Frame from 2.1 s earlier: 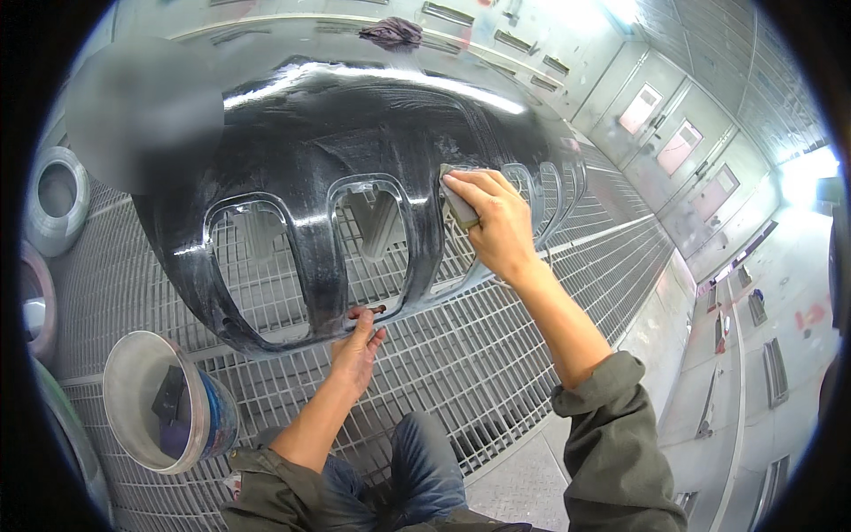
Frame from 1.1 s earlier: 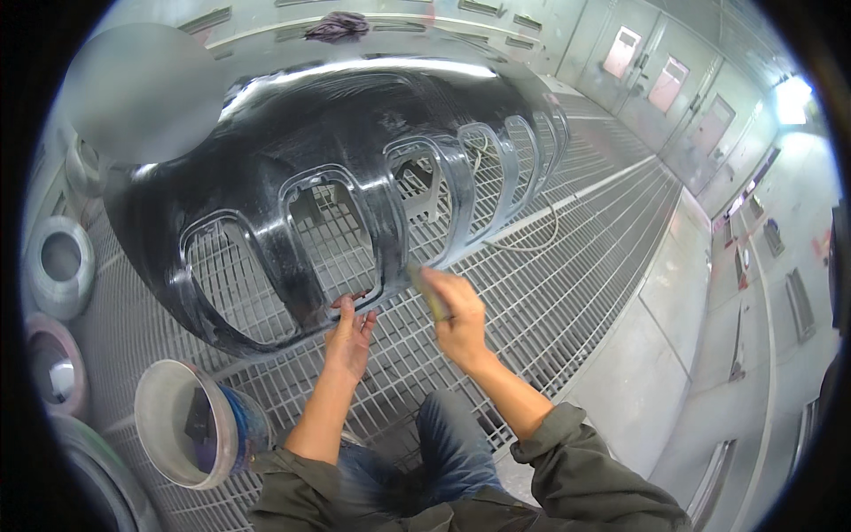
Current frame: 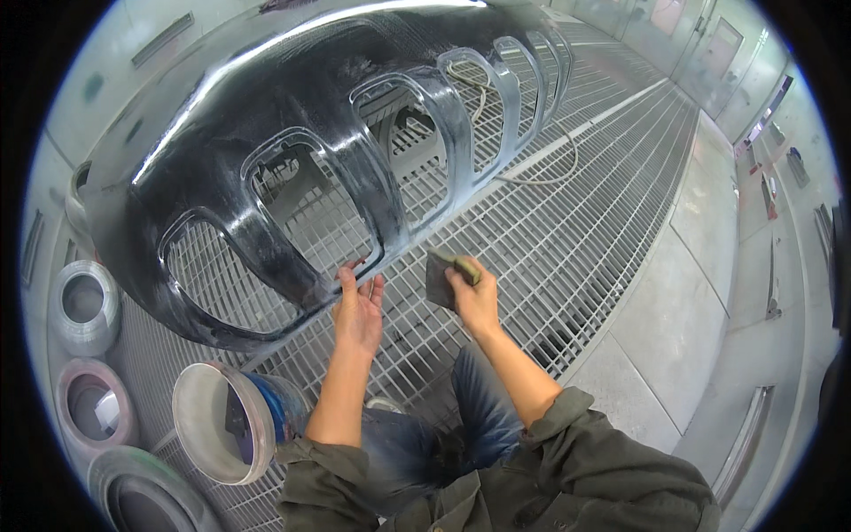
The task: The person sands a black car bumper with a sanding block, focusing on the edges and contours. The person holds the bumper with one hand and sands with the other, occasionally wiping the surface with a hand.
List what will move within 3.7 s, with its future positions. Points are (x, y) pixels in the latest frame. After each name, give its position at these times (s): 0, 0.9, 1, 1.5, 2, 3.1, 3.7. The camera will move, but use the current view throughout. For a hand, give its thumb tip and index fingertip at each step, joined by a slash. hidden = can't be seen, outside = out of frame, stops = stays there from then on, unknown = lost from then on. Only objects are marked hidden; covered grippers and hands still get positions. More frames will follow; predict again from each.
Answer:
grey and yellow sanding sponge block: (448, 278) (416, 255) (439, 240) (434, 242) (468, 149) (461, 200) (464, 227)
right hand: (445, 269)/(444, 259) (422, 220)/(426, 226) (439, 203)/(440, 213) (443, 209)/(447, 216) (446, 134)/(468, 138) (450, 173)/(466, 177) (449, 206)/(464, 204)

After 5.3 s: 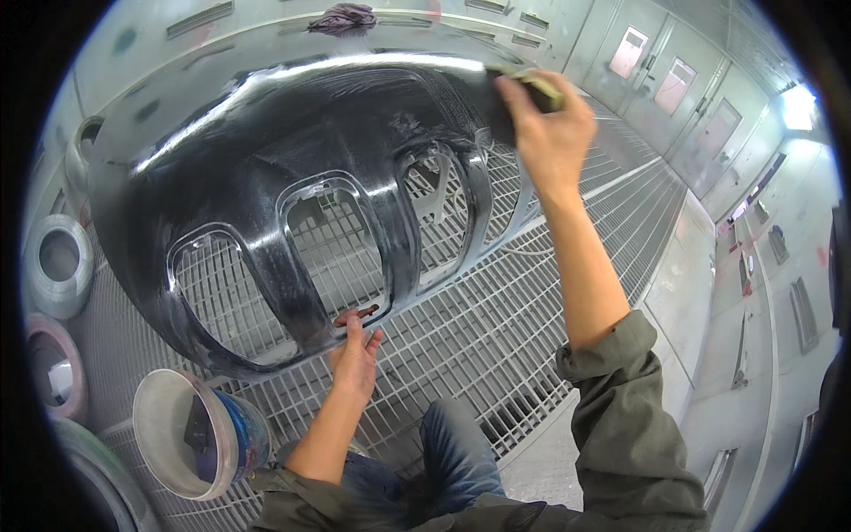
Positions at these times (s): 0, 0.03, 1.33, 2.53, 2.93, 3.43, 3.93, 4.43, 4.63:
grey and yellow sanding sponge block: (523, 101) (536, 89) (435, 297) (441, 289) (401, 311) (394, 318) (400, 307) (430, 304) (408, 300)
left hand: (354, 315)/(355, 313) (355, 315)/(355, 313) (333, 309)/(348, 303) (312, 310)/(354, 304) (313, 312)/(350, 300) (308, 311)/(350, 301) (309, 310)/(352, 301) (302, 314)/(346, 302) (306, 312)/(345, 299)
right hand: (491, 92)/(502, 86) (502, 89)/(510, 80) (429, 314)/(436, 276) (445, 265)/(449, 274) (421, 278)/(421, 289) (412, 281)/(410, 299) (407, 275)/(414, 289) (444, 271)/(443, 281) (432, 270)/(429, 278)

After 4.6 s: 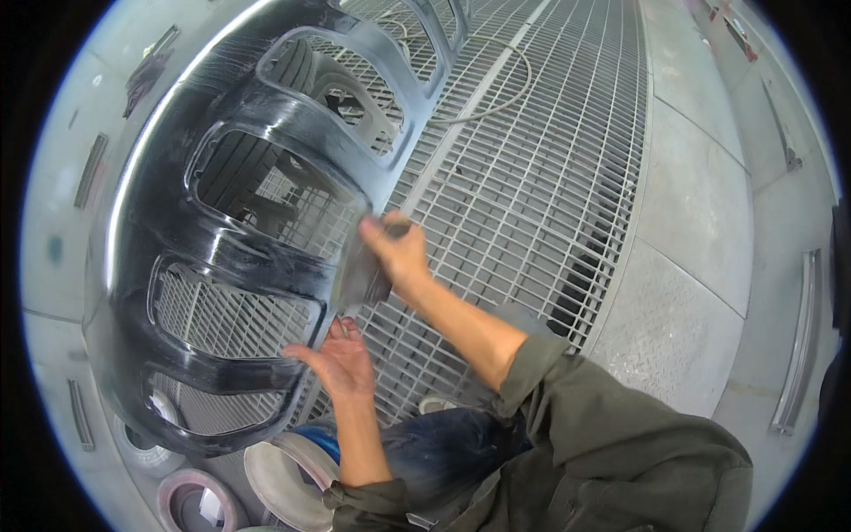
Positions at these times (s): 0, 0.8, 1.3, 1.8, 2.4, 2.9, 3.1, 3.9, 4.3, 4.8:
grey and yellow sanding sponge block: (364, 263) (359, 314) (371, 203) (380, 217) (316, 172) (365, 195) (243, 131) (293, 153) (404, 241) (394, 199)
left hand: (279, 349)/(311, 304) (279, 352)/(318, 306) (305, 313)/(324, 285) (307, 325)/(326, 285) (298, 327)/(324, 285) (308, 325)/(331, 287) (315, 324)/(336, 288) (318, 315)/(335, 288) (324, 313)/(337, 288) (326, 322)/(328, 304)
right hand: (362, 221)/(375, 224) (360, 267)/(355, 275) (376, 243)/(387, 180) (367, 260)/(375, 194) (325, 250)/(326, 166) (358, 246)/(357, 176) (259, 189)/(235, 114) (312, 206)/(294, 133) (408, 250)/(409, 218) (376, 225)/(391, 181)

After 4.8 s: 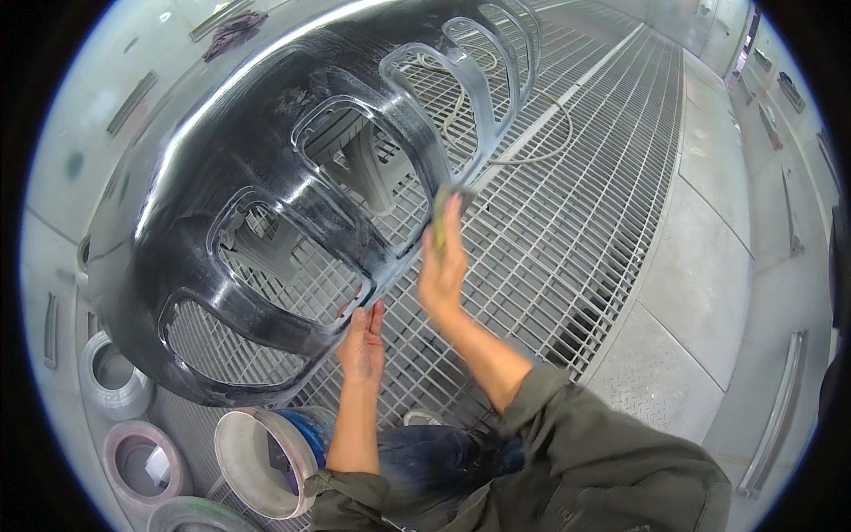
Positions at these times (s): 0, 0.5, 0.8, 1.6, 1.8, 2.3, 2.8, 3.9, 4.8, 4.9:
grey and yellow sanding sponge block: (447, 215) (463, 281) (445, 204) (419, 235) (372, 304) (397, 324) (392, 308) (418, 299) (382, 310) (390, 315)
left hand: (352, 311)/(356, 296) (327, 320)/(338, 301) (328, 321)/(339, 299) (325, 328)/(336, 301) (331, 324)/(353, 303) (326, 324)/(351, 301) (329, 317)/(350, 295) (327, 319)/(344, 297) (321, 315)/(354, 297) (321, 321)/(346, 299)
right hand: (426, 234)/(448, 199) (474, 264)/(462, 261) (464, 199)/(445, 204) (439, 221)/(429, 228) (395, 278)/(391, 276) (401, 300)/(403, 304) (381, 280)/(389, 272) (408, 269)/(417, 267) (374, 279)/(376, 277) (377, 288)/(379, 284)

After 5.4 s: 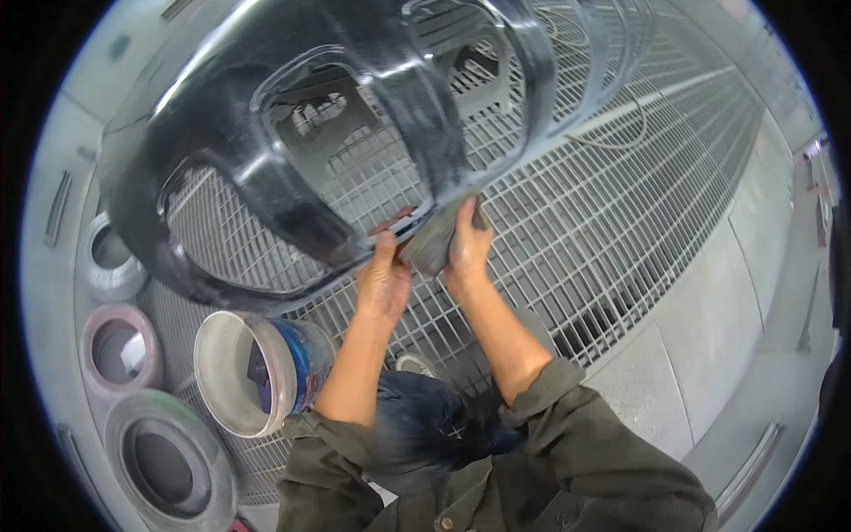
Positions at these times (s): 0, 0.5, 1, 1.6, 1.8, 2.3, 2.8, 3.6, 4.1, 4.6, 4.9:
grey and yellow sanding sponge block: (441, 231) (381, 275) (426, 254) (385, 281) (453, 236) (366, 282) (460, 241) (367, 316) (308, 299) (324, 305) (322, 300)
left hand: (383, 233)/(394, 216) (298, 270)/(321, 255) (294, 277)/(315, 256) (299, 271)/(325, 254) (281, 285)/(315, 259) (290, 279)/(333, 255) (295, 274)/(319, 261) (252, 281)/(281, 282) (247, 267)/(280, 270) (239, 273)/(279, 276) (239, 273)/(279, 280)
right hand: (464, 194)/(455, 193) (392, 237)/(393, 234) (424, 215)/(418, 222) (388, 245)/(391, 241) (458, 196)/(449, 203) (370, 240)/(373, 238) (476, 205)/(460, 207) (352, 314)/(369, 295) (297, 291)/(310, 284) (306, 293)/(317, 285) (303, 288)/(314, 276)

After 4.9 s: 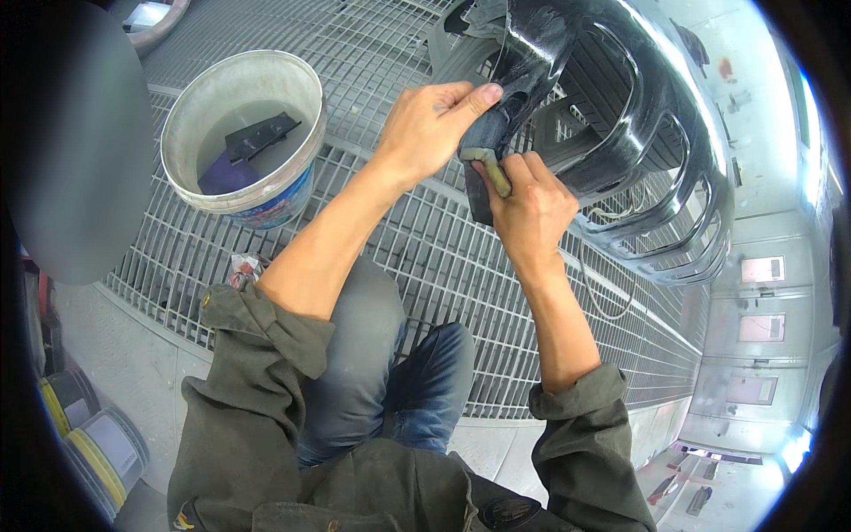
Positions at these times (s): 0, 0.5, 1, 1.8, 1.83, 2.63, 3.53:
grey and yellow sanding sponge block: (484, 180) (502, 148) (506, 246) (263, 197) (257, 202) (271, 116) (569, 340)
left hand: (498, 87)/(469, 124) (496, 84)/(466, 123) (452, 180)/(451, 173) (270, 202)/(296, 181) (272, 205)/(296, 189) (259, 129)/(267, 114) (549, 360)/(574, 351)
right hand: (484, 154)/(512, 164) (497, 135)/(528, 159) (519, 218)/(526, 230) (464, 270)/(465, 266) (465, 273)/(466, 270) (444, 312)/(445, 306) (583, 364)/(577, 331)

